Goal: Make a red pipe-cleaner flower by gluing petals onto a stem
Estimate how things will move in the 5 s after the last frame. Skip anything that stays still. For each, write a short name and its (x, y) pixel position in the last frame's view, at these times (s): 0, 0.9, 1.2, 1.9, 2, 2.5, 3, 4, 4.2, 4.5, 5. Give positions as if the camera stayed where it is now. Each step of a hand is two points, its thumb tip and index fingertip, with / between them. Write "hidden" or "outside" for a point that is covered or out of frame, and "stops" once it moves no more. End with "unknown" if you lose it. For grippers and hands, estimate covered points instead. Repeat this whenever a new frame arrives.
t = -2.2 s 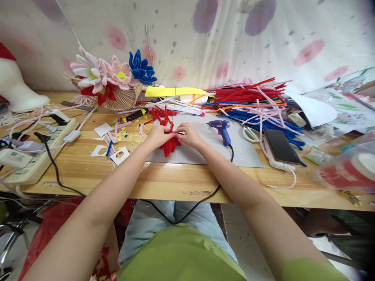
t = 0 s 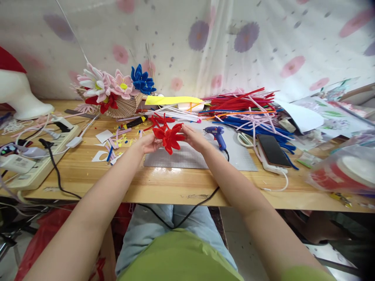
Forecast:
red pipe-cleaner flower on a stem: (169, 137) (171, 148) (169, 145) (166, 138) (166, 137) (165, 136) (169, 134) (166, 132) (166, 131) (164, 130) (162, 123)
left hand: (167, 132)/(163, 135) (164, 149)/(168, 150) (165, 149)/(168, 150) (166, 145)/(166, 145) (166, 145)/(167, 146) (164, 146)/(165, 147) (166, 143)/(164, 145) (161, 139)/(158, 136) (162, 139)/(159, 137) (162, 136)/(157, 135) (160, 123)/(163, 133)
right hand: (181, 124)/(175, 128) (173, 132)/(173, 133) (175, 129)/(177, 130) (177, 133)/(181, 136) (177, 132)/(181, 136) (173, 133)/(178, 139) (180, 127)/(186, 134) (176, 133)/(178, 136) (178, 131)/(179, 134) (178, 129)/(178, 133) (182, 136)/(187, 136)

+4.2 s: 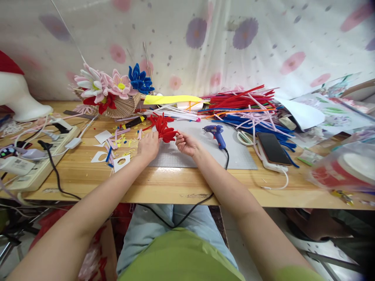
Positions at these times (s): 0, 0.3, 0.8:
red pipe-cleaner flower on a stem: (165, 131) (163, 129) (160, 123)
left hand: (160, 139)/(157, 136) (160, 136)/(156, 135) (159, 122)/(162, 133)
right hand: (176, 131)/(177, 133) (177, 128)/(177, 133) (181, 136)/(186, 135)

